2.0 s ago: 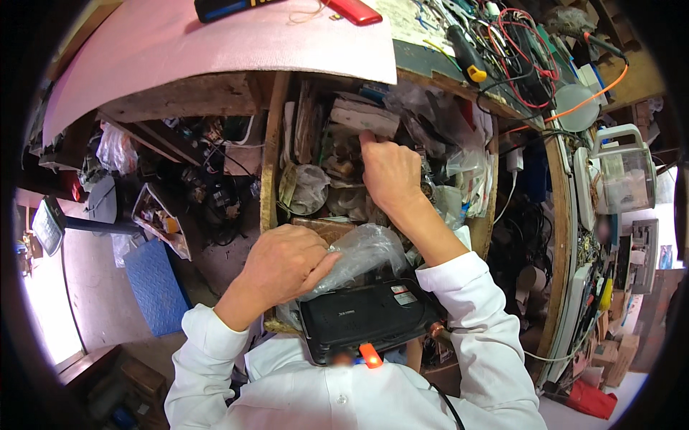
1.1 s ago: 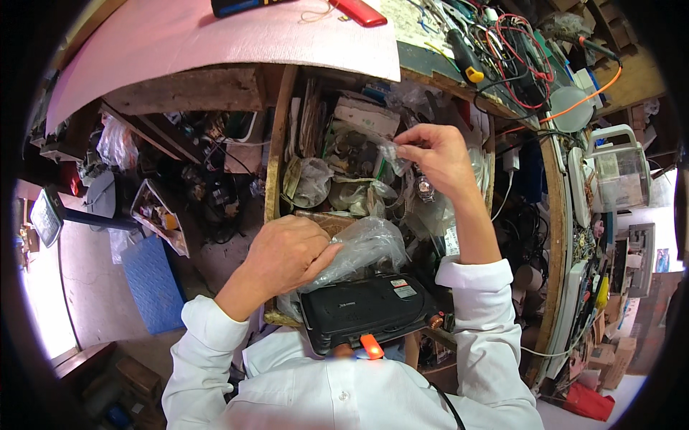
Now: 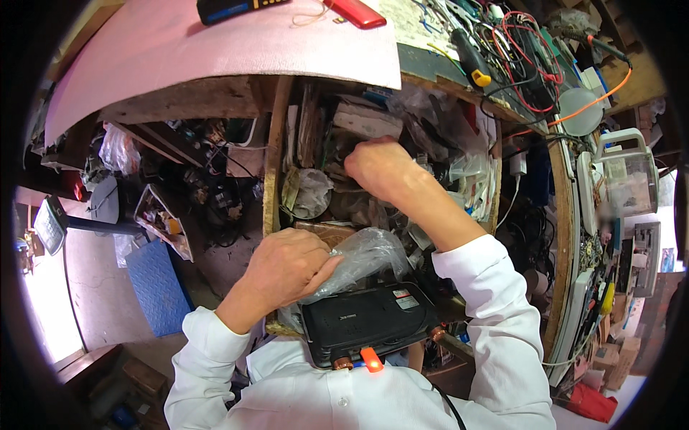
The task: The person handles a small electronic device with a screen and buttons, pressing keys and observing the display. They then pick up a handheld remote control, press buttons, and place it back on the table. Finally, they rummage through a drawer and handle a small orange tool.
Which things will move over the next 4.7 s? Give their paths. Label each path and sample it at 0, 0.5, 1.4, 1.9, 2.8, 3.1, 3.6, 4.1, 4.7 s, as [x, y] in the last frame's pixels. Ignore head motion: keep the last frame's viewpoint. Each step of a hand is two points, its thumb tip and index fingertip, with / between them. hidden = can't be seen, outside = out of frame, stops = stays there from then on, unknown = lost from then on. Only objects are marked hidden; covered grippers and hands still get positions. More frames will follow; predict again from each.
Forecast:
right hand: [367, 173]/[365, 174] [370, 155]/[366, 149] [351, 157]/[354, 151] [373, 154]/[363, 146] [360, 173]/[359, 171] [358, 169]/[358, 165] [349, 169]/[348, 164] [356, 169]/[349, 159] [351, 170]/[347, 167]

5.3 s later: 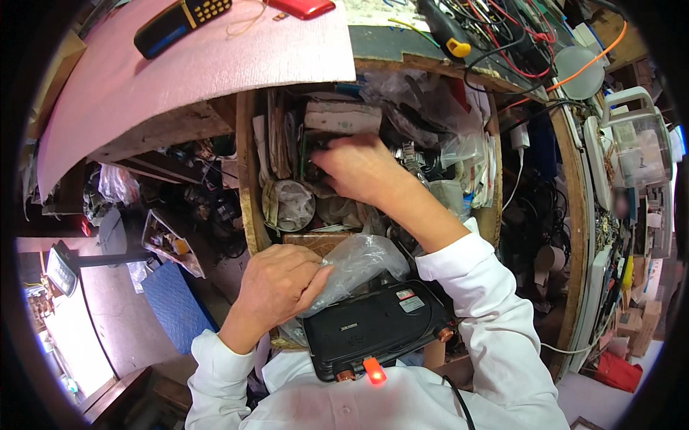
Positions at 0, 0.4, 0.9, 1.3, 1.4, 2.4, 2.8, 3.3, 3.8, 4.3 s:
right hand: [335, 169]/[331, 166] [335, 158]/[329, 152] [337, 174]/[331, 171] [340, 179]/[324, 173] [342, 179]/[329, 174] [348, 183]/[341, 176] [349, 183]/[342, 175] [344, 174]/[335, 161] [367, 156]/[355, 152] [356, 168]/[357, 167]

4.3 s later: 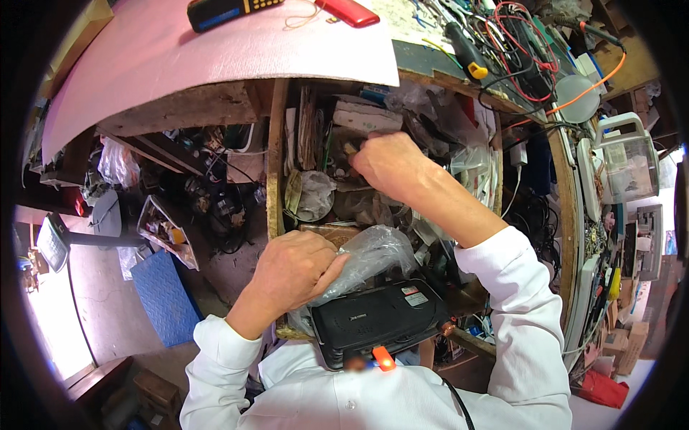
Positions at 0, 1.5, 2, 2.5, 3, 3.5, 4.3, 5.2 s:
left hand: [340, 261]/[331, 260] [340, 259]/[330, 259] [347, 262]/[343, 251] [351, 171]/[364, 164] [337, 177]/[334, 173] [347, 179]/[353, 170] [350, 178]/[350, 175] [354, 161]/[352, 156]
right hand: [370, 169]/[371, 169] [364, 154]/[360, 149] [475, 193]/[476, 185] [479, 197]/[481, 194] stops

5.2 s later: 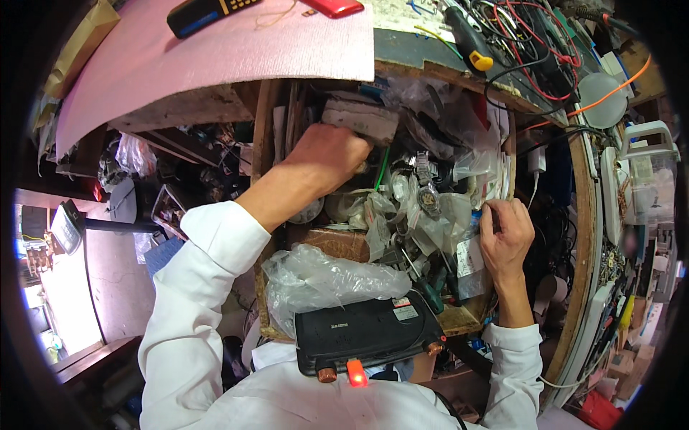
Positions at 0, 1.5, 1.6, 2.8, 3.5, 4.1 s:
left hand: [354, 161]/[352, 155] [371, 178]/[377, 165] [370, 179]/[376, 164] [347, 152]/[344, 149] [356, 164]/[346, 157] [342, 168]/[351, 153]

